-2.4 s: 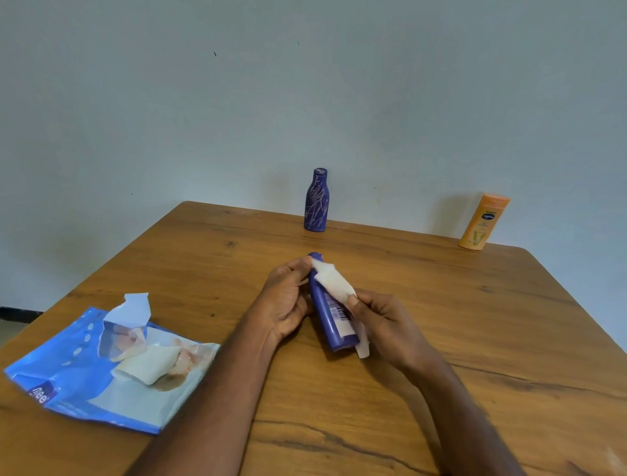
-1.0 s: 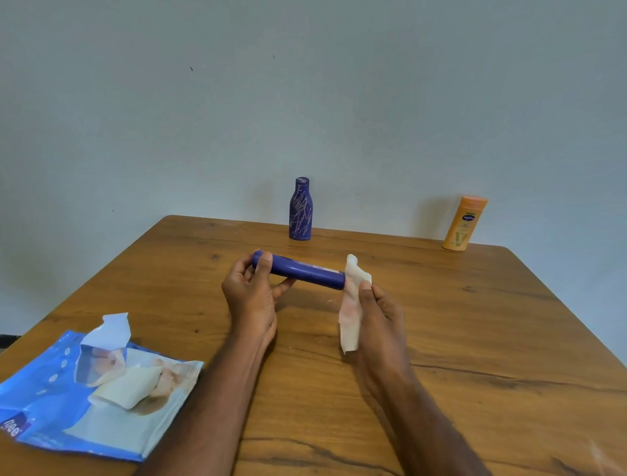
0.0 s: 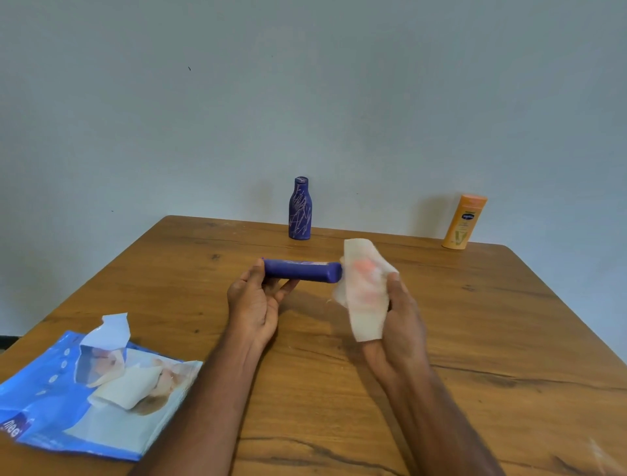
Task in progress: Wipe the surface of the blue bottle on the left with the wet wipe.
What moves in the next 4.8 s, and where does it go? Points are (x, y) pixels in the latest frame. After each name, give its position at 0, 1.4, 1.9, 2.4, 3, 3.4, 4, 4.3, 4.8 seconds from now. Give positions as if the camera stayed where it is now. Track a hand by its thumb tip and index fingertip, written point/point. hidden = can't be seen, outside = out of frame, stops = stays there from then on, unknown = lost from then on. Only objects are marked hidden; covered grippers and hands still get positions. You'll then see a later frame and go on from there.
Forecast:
blue Nivea lotion bottle: (297, 271) (309, 289) (308, 299) (323, 317) (325, 329) (323, 311) (313, 329) (313, 305) (319, 310)
white wet wipe: (365, 288) (298, 311) (333, 319) (363, 289) (317, 276) (343, 296) (295, 296) (320, 340) (338, 268)
left hand: (265, 264)/(269, 261) (300, 270)/(307, 264) (287, 267)/(297, 261) (302, 270)/(318, 265) (317, 277)/(323, 275) (300, 261)/(312, 269) (305, 277)/(308, 277) (289, 265)/(293, 269) (294, 267)/(301, 267)
right hand: (391, 274)/(372, 267) (322, 331)/(309, 334) (349, 307)/(337, 328) (370, 282)/(358, 280) (312, 312)/(304, 284) (324, 318)/(321, 303) (308, 331)/(288, 316) (337, 324)/(322, 341) (338, 293)/(324, 290)

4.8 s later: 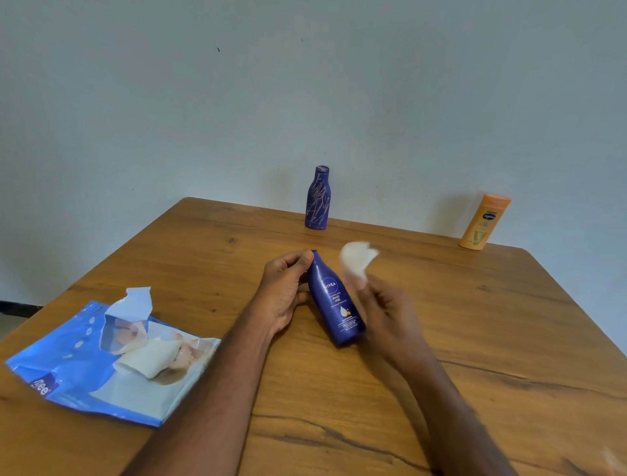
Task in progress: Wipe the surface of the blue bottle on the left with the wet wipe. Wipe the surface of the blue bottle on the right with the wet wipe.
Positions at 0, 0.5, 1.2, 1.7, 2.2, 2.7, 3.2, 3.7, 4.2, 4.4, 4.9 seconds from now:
blue Nivea lotion bottle: (334, 299) (343, 306) (321, 279) (317, 281) (331, 291) (259, 195) (223, 174) (226, 174) (229, 171) (236, 179) (236, 179)
white wet wipe: (358, 258) (346, 257) (316, 308) (314, 320) (378, 293) (300, 228) (275, 214) (276, 222) (296, 226) (322, 226) (363, 237)
left hand: (312, 255)/(319, 255) (334, 259)/(333, 251) (306, 254)/(306, 250) (305, 256)/(305, 253) (307, 255)/(306, 251) (259, 185)/(267, 169) (224, 166)/(229, 151) (230, 169)/(231, 149) (236, 165)/(232, 140) (277, 161)/(264, 146) (336, 196)/(325, 183)
right hand: (356, 283)/(342, 279) (348, 286)/(331, 276) (329, 321)/(311, 301) (325, 324)/(308, 327) (397, 272)/(379, 281) (306, 222)/(313, 211) (282, 209)/(292, 194) (283, 214)/(292, 201) (303, 218)/(310, 207) (328, 215)/(333, 207) (374, 226)/(374, 219)

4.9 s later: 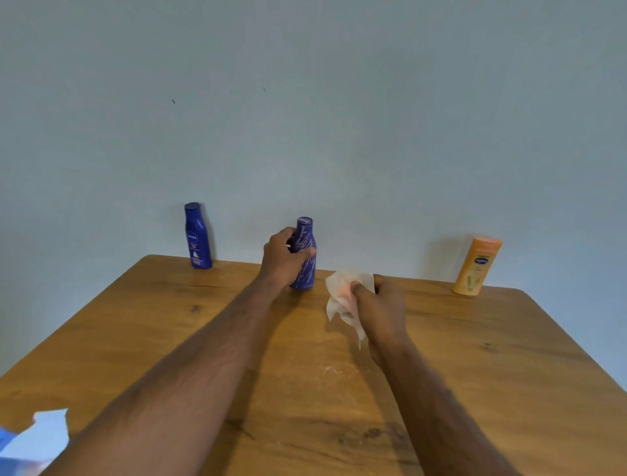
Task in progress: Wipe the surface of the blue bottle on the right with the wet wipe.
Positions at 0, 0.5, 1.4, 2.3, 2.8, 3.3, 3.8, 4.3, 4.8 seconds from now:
blue bottle with scribble marks: (304, 254) (325, 352) (326, 404) (312, 367) (314, 371) (310, 371) (314, 372) (317, 442) (318, 443)
white wet wipe: (346, 297) (381, 388) (391, 386) (355, 363) (344, 348) (337, 348) (338, 353) (359, 364) (345, 351)
left hand: (313, 250)/(301, 234) (343, 353)/(324, 319) (345, 396)/(341, 370) (330, 377)/(321, 336) (338, 382)/(325, 340) (333, 379)/(322, 342) (336, 384)/(329, 348) (331, 390)/(358, 397) (344, 431)/(361, 408)
right hand: (357, 285)/(357, 276) (395, 374)/(391, 356) (411, 378)/(391, 364) (346, 377)/(335, 398) (346, 376)/(328, 389) (341, 382)/(321, 371) (350, 381)/(328, 381) (376, 368)/(340, 370) (345, 386)/(333, 363)

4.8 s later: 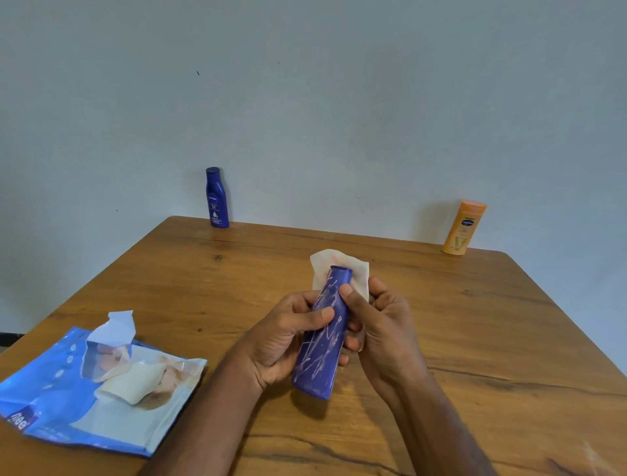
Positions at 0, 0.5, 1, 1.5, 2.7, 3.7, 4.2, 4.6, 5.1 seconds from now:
blue bottle with scribble marks: (323, 334) (322, 316) (320, 322) (321, 309) (301, 286) (293, 318) (309, 331) (307, 326) (306, 334)
white wet wipe: (345, 267) (352, 276) (347, 273) (349, 283) (358, 293) (353, 310) (339, 268) (298, 316) (292, 321)
left hand: (343, 316)/(356, 308) (340, 306)/(339, 291) (317, 288)/(343, 300) (339, 292)/(338, 274) (322, 286)/(313, 267) (283, 275)/(313, 290) (303, 286)/(311, 276) (291, 285)/(298, 280) (296, 288)/(304, 285)
right hand: (344, 289)/(335, 277) (352, 283)/(328, 294) (344, 287)/(327, 288) (356, 282)/(333, 273) (384, 275)/(366, 269) (375, 287)/(357, 297) (353, 296)/(349, 264) (317, 356)/(292, 325) (311, 355)/(286, 330)

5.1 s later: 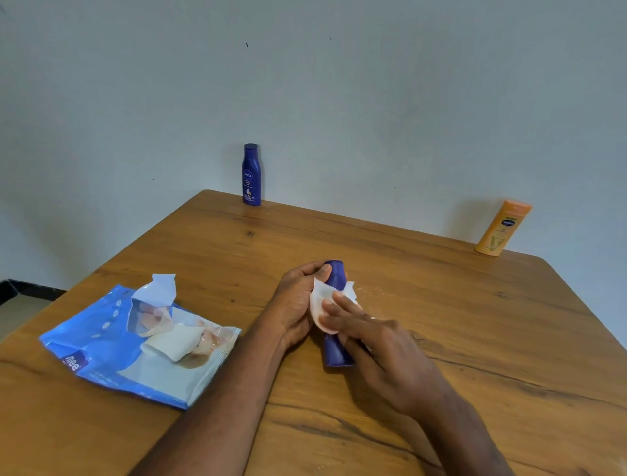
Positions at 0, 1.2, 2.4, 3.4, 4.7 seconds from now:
blue bottle with scribble marks: (336, 316) (341, 319) (347, 322) (339, 308) (348, 322)
white wet wipe: (328, 301) (344, 286) (350, 287) (343, 340) (364, 298)
right hand: (345, 336)/(321, 310) (358, 314)/(346, 284) (366, 304)/(359, 276) (370, 356)/(345, 340) (380, 310)/(381, 284)

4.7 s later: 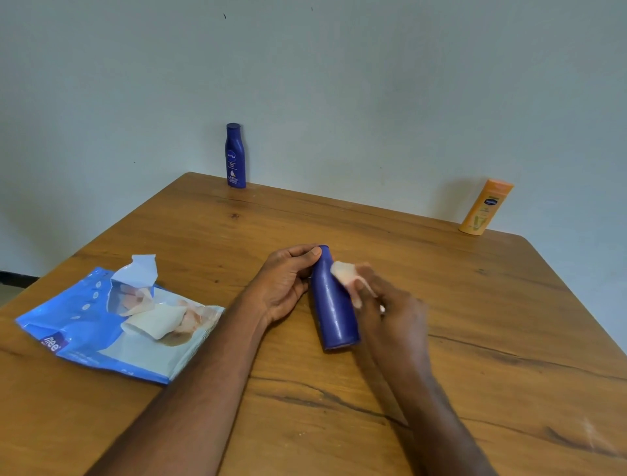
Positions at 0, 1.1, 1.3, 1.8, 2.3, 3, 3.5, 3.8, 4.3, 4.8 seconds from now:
blue bottle with scribble marks: (332, 299) (339, 305) (344, 313) (343, 320) (336, 309) (336, 308) (333, 305) (333, 309) (328, 306) (321, 301)
white wet wipe: (346, 275) (351, 287) (358, 286) (358, 298) (357, 314) (345, 290) (356, 327) (333, 273) (347, 321) (333, 311)
left hand: (320, 254)/(326, 251) (325, 257)/(334, 255) (332, 261)/(342, 263) (336, 264)/(345, 270) (327, 258)/(336, 264) (326, 258)/(335, 265) (323, 256)/(332, 261) (325, 257)/(335, 263) (321, 258)/(328, 257) (325, 259)/(326, 255)
right hand: (361, 285)/(363, 261) (358, 287)/(343, 282) (362, 280)/(346, 289) (363, 285)/(346, 285) (357, 315)/(348, 303) (346, 296)/(337, 285) (350, 315)/(348, 300) (331, 269)/(326, 261) (343, 326)/(341, 311) (333, 346)/(318, 314)

